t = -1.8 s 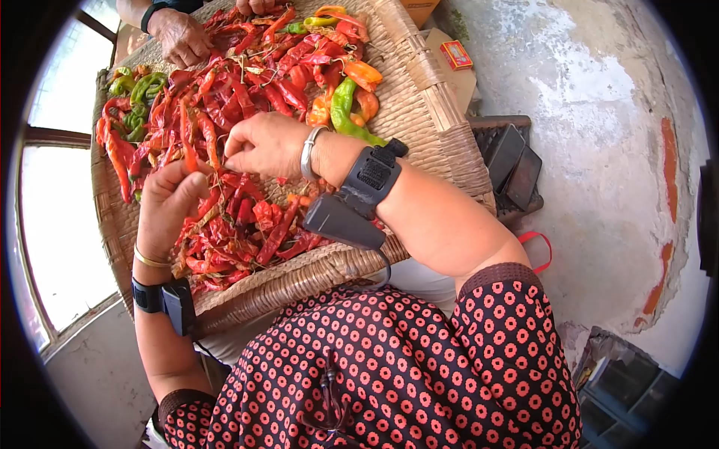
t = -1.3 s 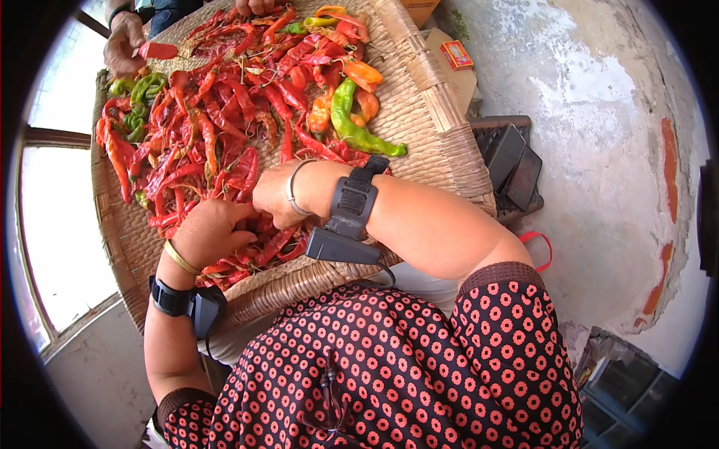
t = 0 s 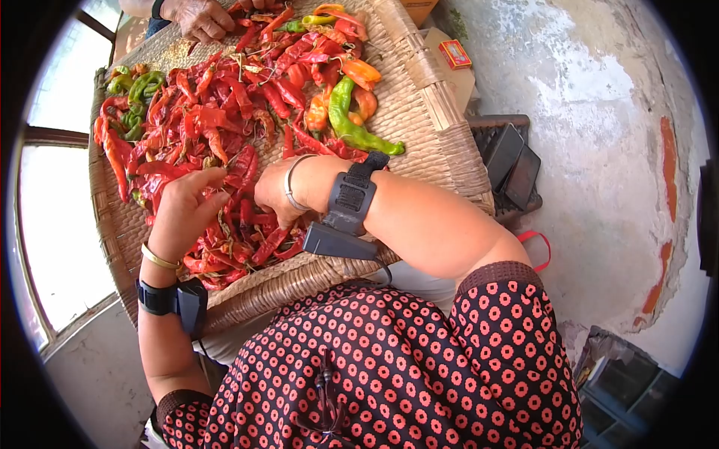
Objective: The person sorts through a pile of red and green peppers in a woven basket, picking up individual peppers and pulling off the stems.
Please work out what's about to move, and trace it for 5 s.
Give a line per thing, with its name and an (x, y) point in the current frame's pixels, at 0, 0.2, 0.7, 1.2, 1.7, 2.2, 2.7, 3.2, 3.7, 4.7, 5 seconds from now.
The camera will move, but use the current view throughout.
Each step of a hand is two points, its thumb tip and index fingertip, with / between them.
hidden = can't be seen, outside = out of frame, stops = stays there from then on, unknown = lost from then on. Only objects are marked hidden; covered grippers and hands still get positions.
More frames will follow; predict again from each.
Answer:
straight slim red pepper: hidden hidden hidden hidden hidden (252, 174) (227, 175) hidden hidden hidden hidden
left hand: (223, 200)/(222, 173) (241, 231)/(251, 207) (238, 210)/(237, 218) (221, 196)/(217, 152) (239, 221)/(240, 200) (152, 159)/(158, 151) (246, 209)/(249, 205) (218, 185)/(214, 162) (238, 231)/(243, 211) (228, 225)/(229, 214) (157, 147)/(152, 127)
right hand: (290, 226)/(279, 213) (290, 216)/(284, 206) (220, 162)/(223, 163) (258, 173)/(249, 152) (274, 179)/(268, 174) (252, 151)/(254, 148) (214, 141)/(215, 147) (267, 216)/(251, 199) (296, 228)/(286, 218) (296, 222)/(289, 214) (249, 194)/(241, 187)

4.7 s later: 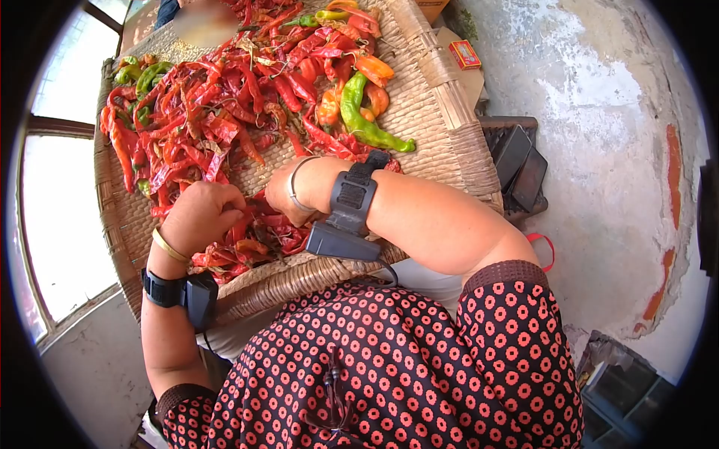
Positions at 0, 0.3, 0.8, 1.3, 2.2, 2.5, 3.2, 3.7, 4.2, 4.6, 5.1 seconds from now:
small red pepper: hidden (239, 199) (226, 178) hidden hidden hidden hidden hidden hidden hidden hidden
left hand: (235, 218)/(236, 207) (165, 137)/(161, 117) (217, 188)/(220, 186) (215, 186)/(210, 154) (225, 183)/(224, 166) (195, 150)/(187, 128) (218, 201)/(218, 194) (216, 164)/(210, 128) (202, 168)/(196, 138) (182, 190)/(170, 182) (226, 216)/(231, 187)
right hand: (304, 217)/(297, 208) (258, 187)/(250, 180) (241, 169)/(241, 168) (281, 228)/(266, 210) (287, 227)/(283, 216) (246, 187)/(245, 169) (243, 94)/(246, 96) (247, 165)/(235, 131) (258, 145)/(259, 144) (288, 110)/(284, 84) (285, 127)/(283, 104)

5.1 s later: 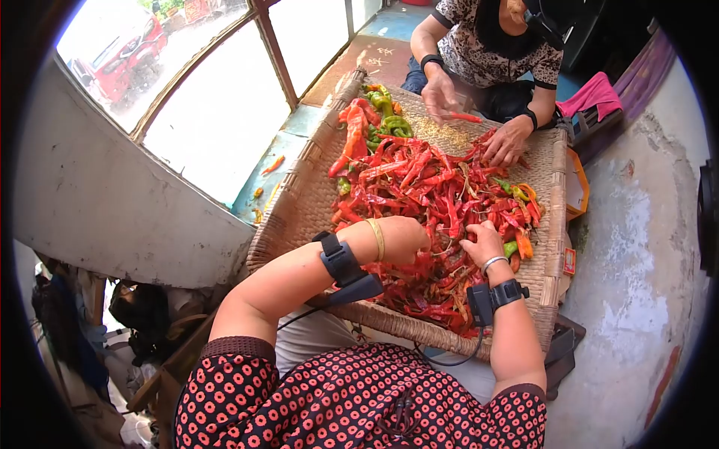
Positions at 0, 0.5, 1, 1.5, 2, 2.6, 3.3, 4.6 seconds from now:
thin red pepper: hidden (481, 245) (455, 247) hidden hidden hidden hidden hidden
left hand: (412, 262)/(423, 250) (433, 188)/(439, 161) (445, 233)/(447, 230) (410, 202)/(410, 173) (427, 244)/(439, 233) (427, 250)/(429, 250) (432, 247)/(431, 237) (421, 224)/(422, 219)
right hand: (461, 242)/(468, 228) (481, 231)/(476, 236) (483, 226)/(471, 227) (448, 273)/(442, 249) (468, 261)/(463, 255) (466, 241)/(470, 220) (485, 228)/(489, 232) (446, 255)/(453, 250)

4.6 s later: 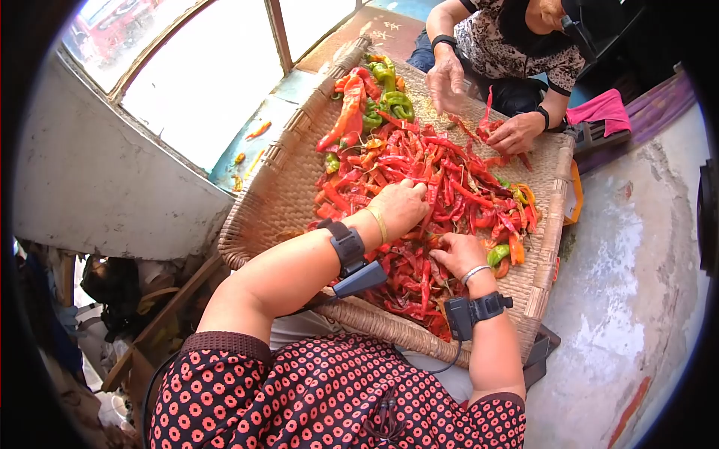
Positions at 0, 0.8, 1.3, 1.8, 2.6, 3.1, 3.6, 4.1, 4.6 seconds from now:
mottled orange-red pepper: hidden (452, 221) (429, 174) hidden hidden hidden hidden hidden hidden
short orange-red pepper: hidden hidden hidden hidden (452, 212) (434, 179) (438, 203) (449, 226) hidden
tapered red pepper: hidden hidden hidden hidden hidden (476, 254) (488, 220) (481, 221) (509, 204)
left hand: (414, 215)/(415, 210) (446, 238)/(436, 239) (425, 198)/(424, 176) (420, 242)/(427, 229) (437, 206)/(443, 203) (424, 177)/(431, 173) (430, 201)/(435, 199) (444, 215)/(445, 216) (429, 219)/(428, 206)
right hand: (435, 251)/(443, 246) (462, 227)/(454, 221) (472, 229)/(476, 217) (449, 242)/(451, 224) (429, 244)/(436, 226) (484, 243)/(477, 239) (513, 211)/(513, 199) (489, 217)/(490, 200) (515, 208)/(507, 202)

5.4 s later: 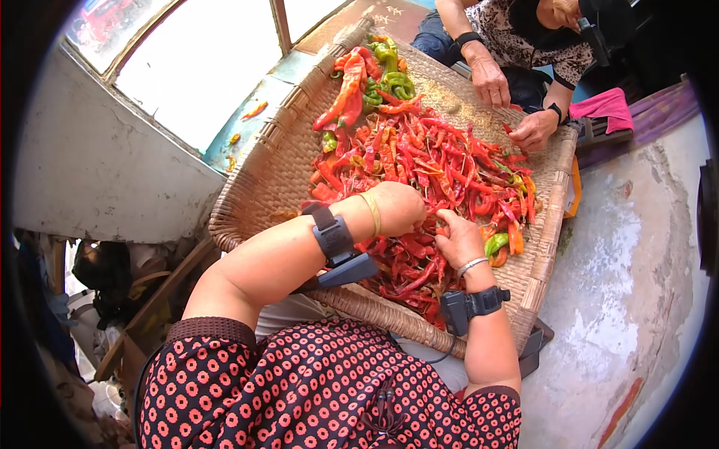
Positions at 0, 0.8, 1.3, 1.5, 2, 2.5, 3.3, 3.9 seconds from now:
left hand: (404, 230)/(405, 228) (443, 211)/(445, 196) (402, 226)/(400, 215) (399, 231)/(399, 219) (423, 232)/(424, 220) (406, 207)/(405, 180) (417, 235)/(414, 224) (404, 184)/(408, 156)
right hand: (440, 233)/(439, 214) (429, 228)/(432, 212) (522, 197)/(529, 186) (459, 225)/(461, 207) (435, 234)/(433, 228) (477, 212)/(478, 204) (476, 225)/(477, 221) (498, 206)/(504, 195)

